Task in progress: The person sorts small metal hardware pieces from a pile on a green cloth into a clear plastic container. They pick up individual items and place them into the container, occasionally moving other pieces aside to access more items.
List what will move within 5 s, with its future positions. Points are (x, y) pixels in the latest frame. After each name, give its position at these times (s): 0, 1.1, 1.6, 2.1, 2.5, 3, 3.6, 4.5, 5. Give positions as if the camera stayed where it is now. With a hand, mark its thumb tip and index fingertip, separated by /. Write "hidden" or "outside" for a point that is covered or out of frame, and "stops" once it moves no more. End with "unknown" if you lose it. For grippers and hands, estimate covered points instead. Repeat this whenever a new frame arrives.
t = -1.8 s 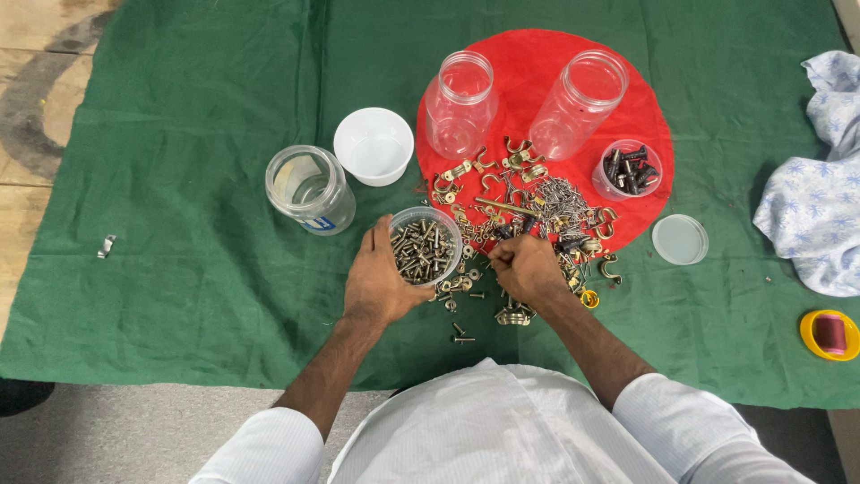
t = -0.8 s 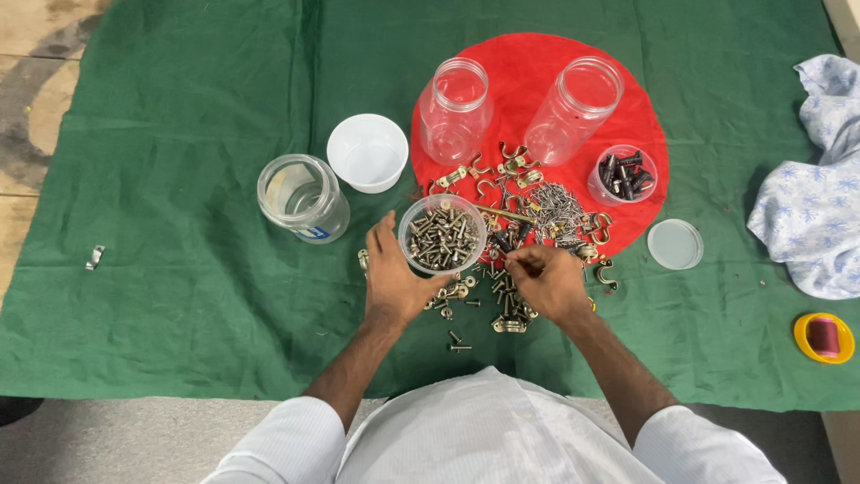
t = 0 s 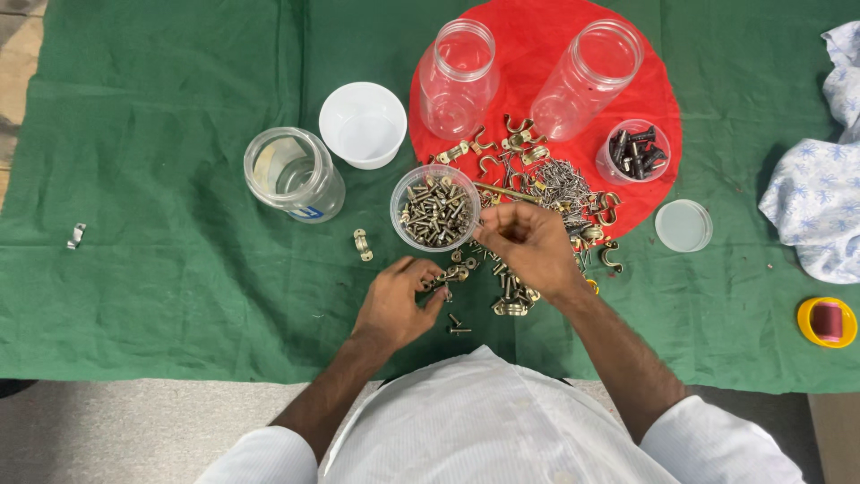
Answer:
left hand: (444, 292)/(438, 275) (453, 258)/(447, 246) (419, 212)/(423, 188) (412, 236)/(415, 227) (416, 241)/(430, 233) (486, 278)/(492, 262) (496, 273)/(487, 273) (465, 215)/(456, 210) (442, 217)/(427, 197)
right hand: (481, 232)/(481, 222) (466, 288)/(469, 274) (491, 247)/(495, 241) (478, 213)/(479, 189) (552, 240)/(549, 237) (521, 269)/(529, 265) (531, 268)/(536, 265) (524, 245)/(525, 247) (511, 232)/(520, 226)

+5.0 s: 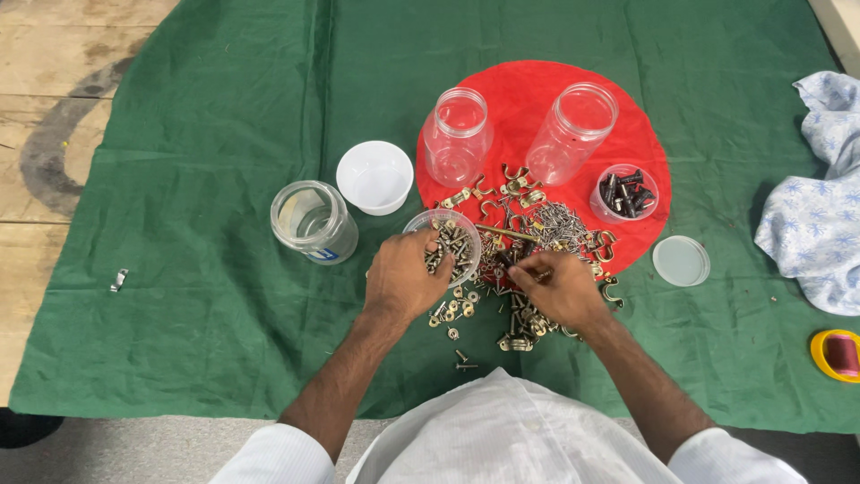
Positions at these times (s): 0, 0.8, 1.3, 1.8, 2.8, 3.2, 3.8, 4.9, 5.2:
left hand: (448, 259)/(434, 241) (459, 293)/(449, 271) (457, 291)/(451, 277) (453, 292)/(450, 278) (461, 288)/(452, 262) (498, 277)/(506, 256) (442, 276)/(431, 257) (493, 286)/(497, 272) (476, 277)/(481, 265)
right hand: (514, 273)/(523, 268) (537, 268)/(539, 255) (572, 272)/(575, 258) (525, 269)/(524, 261) (543, 267)/(553, 275) (505, 266)/(495, 278) (517, 293)/(521, 276) (512, 274)/(502, 258) (503, 283)/(494, 265)

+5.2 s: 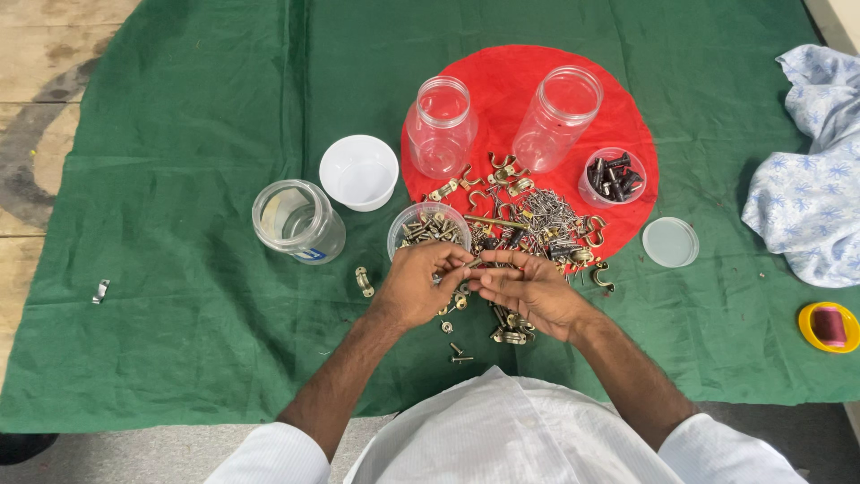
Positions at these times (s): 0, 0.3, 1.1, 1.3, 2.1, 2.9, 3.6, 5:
left hand: (465, 272)/(469, 258) (424, 247)/(406, 228) (433, 273)/(431, 267) (453, 278)/(450, 269) (476, 278)/(477, 265) (455, 268)/(450, 259) (462, 253)/(457, 241) (445, 280)/(427, 267)
right hand: (493, 275)/(484, 257) (557, 240)/(551, 240) (511, 280)/(517, 278) (510, 288)/(512, 260) (512, 285)/(528, 278) (512, 277)/(524, 279) (514, 260)/(504, 264) (513, 294)/(513, 268)

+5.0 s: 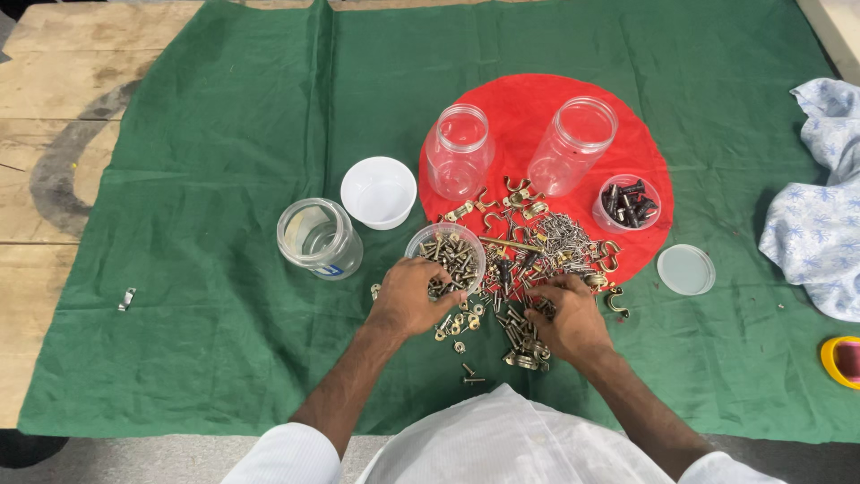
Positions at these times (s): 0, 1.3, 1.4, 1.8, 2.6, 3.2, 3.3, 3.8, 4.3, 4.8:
left hand: (462, 300)/(444, 286) (500, 298)/(496, 279) (498, 281)/(497, 272) (482, 299)/(480, 287) (469, 301)/(460, 283) (471, 303)/(462, 285) (472, 303)/(464, 286) (503, 269)/(499, 267) (457, 291)/(446, 273) (455, 278)/(450, 268)
right hand: (528, 316)/(528, 291) (509, 284)/(503, 280) (511, 277)/(502, 272) (499, 312)/(502, 293) (552, 290)/(558, 283) (540, 294)/(536, 285) (539, 291)/(539, 286) (505, 280)/(504, 272) (546, 300)/(547, 287) (535, 278)/(536, 282)

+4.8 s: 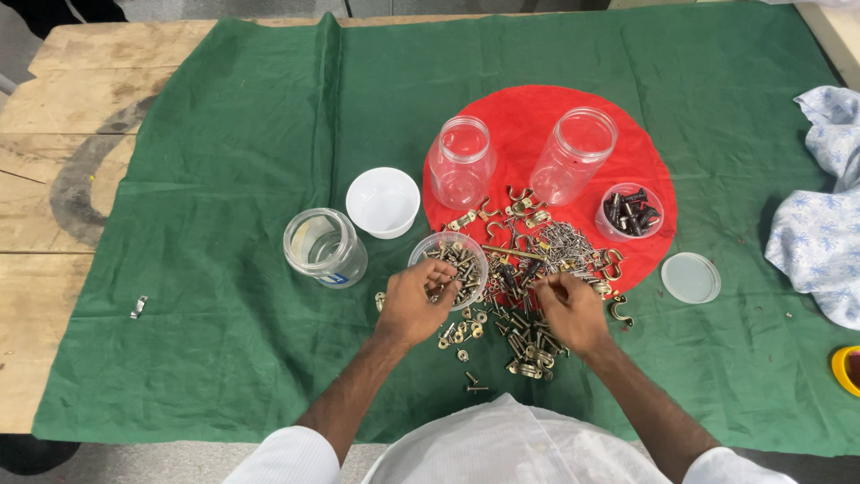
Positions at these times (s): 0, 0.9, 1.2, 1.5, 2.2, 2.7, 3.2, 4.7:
clear plastic tub of screws: (447, 270) (447, 270) (447, 270) (447, 270) (447, 270) (446, 270) (442, 272) (408, 290)
left hand: (457, 285)/(452, 274) (441, 284)/(431, 263) (443, 284)/(440, 262) (445, 288)/(442, 264) (488, 294)/(491, 277) (463, 320)/(413, 231) (449, 306)/(409, 244) (425, 326)/(378, 262)
right hand: (538, 284)/(540, 288) (565, 302)/(567, 303) (571, 307)/(575, 303) (536, 328)/(533, 316) (492, 282)/(485, 267) (503, 341)/(504, 308) (512, 318)/(515, 314) (520, 302)/(537, 280)

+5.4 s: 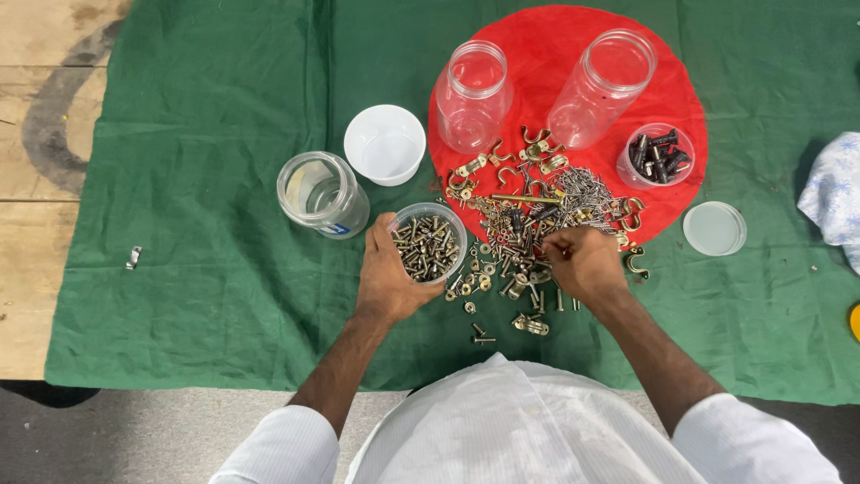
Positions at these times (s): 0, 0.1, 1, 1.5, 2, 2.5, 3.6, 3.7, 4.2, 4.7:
clear plastic tub of screws: (427, 245) (427, 243) (459, 239) stops
left hand: (445, 281)/(392, 213) (444, 281)/(394, 212) (464, 283)/(429, 201) stops
right hand: (546, 249)/(547, 244) (541, 252)/(545, 250) (549, 238)/(556, 223) (542, 226)/(553, 221) (538, 222)/(536, 208) (528, 244)/(530, 237) (537, 234)/(542, 223) (528, 238)/(533, 228) (538, 206)/(534, 220) (535, 225)/(543, 219)

